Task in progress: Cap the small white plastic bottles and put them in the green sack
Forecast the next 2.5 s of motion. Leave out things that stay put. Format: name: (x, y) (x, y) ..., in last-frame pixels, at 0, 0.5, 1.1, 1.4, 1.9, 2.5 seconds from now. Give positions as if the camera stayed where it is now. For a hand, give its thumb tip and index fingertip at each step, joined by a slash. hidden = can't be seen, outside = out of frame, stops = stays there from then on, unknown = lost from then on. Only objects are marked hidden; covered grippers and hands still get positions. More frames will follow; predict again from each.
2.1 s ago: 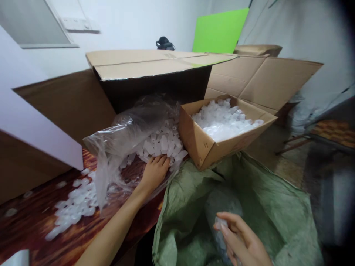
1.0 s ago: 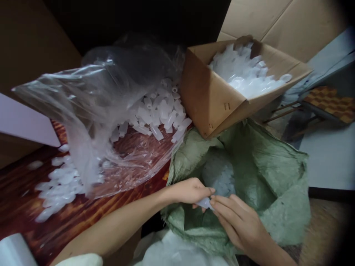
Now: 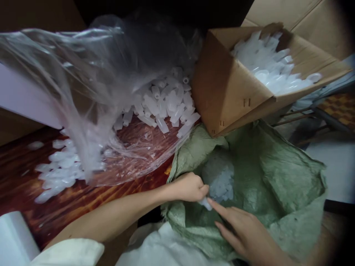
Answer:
small white plastic bottle: (206, 203) (209, 200) (221, 185) hidden hidden hidden
handful of translucent caps: hidden (232, 226) (240, 205) (259, 211) (222, 223) (238, 226)
left hand: (211, 190)/(198, 202) (212, 187)/(201, 204) (218, 178)/(215, 171) (161, 129)/(164, 126) (149, 124)/(153, 121) (220, 208)/(221, 198)
right hand: (221, 223)/(210, 204) (215, 222)/(217, 202) (227, 196)/(230, 194) (254, 191)/(239, 187) (216, 200)/(207, 189) (223, 217)/(221, 203)

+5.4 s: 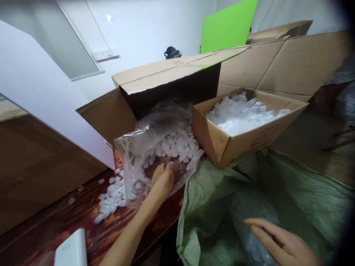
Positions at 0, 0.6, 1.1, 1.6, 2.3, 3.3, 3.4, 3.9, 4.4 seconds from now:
small white plastic bottle: hidden (192, 258) outside outside outside hidden hidden hidden hidden
small white plastic bottle: hidden hidden hidden hidden hidden hidden (195, 181) outside outside
translucent bottle cap: hidden hidden hidden hidden hidden (227, 250) (236, 242) outside outside
left hand: (171, 173)/(172, 171) (191, 237)/(195, 252) (193, 243)/outside (191, 256)/outside outside (182, 168)/(182, 165) (189, 186)/(191, 182) (205, 237)/(200, 265) (211, 247)/outside
right hand: (250, 228)/(250, 229) (206, 261)/(193, 240) outside outside (236, 264)/outside (229, 255)/(219, 240) (234, 245)/(229, 234) outside outside

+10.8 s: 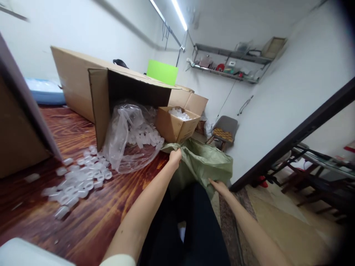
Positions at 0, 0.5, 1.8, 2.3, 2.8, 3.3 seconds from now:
green woven sack: (199, 166) (195, 167) (193, 160) (184, 166) (180, 165) (185, 153)
left hand: (182, 147)/(181, 150) (170, 148)/(168, 149) (170, 149)/(170, 153) (171, 149)/(172, 153) (175, 150)/(173, 154) (176, 151)/(175, 154)

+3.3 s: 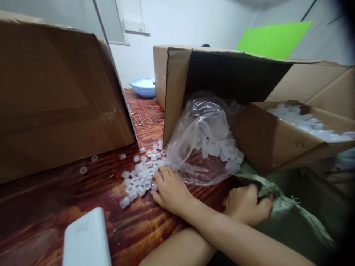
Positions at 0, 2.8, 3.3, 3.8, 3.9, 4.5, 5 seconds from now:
green woven sack: (300, 214) outside stops
bunch of small white plastic bottles: hidden hidden (221, 139) outside outside outside outside
left hand: (272, 197)/(264, 196) (219, 151)/(215, 145) (221, 148)/(217, 145) outside outside outside outside

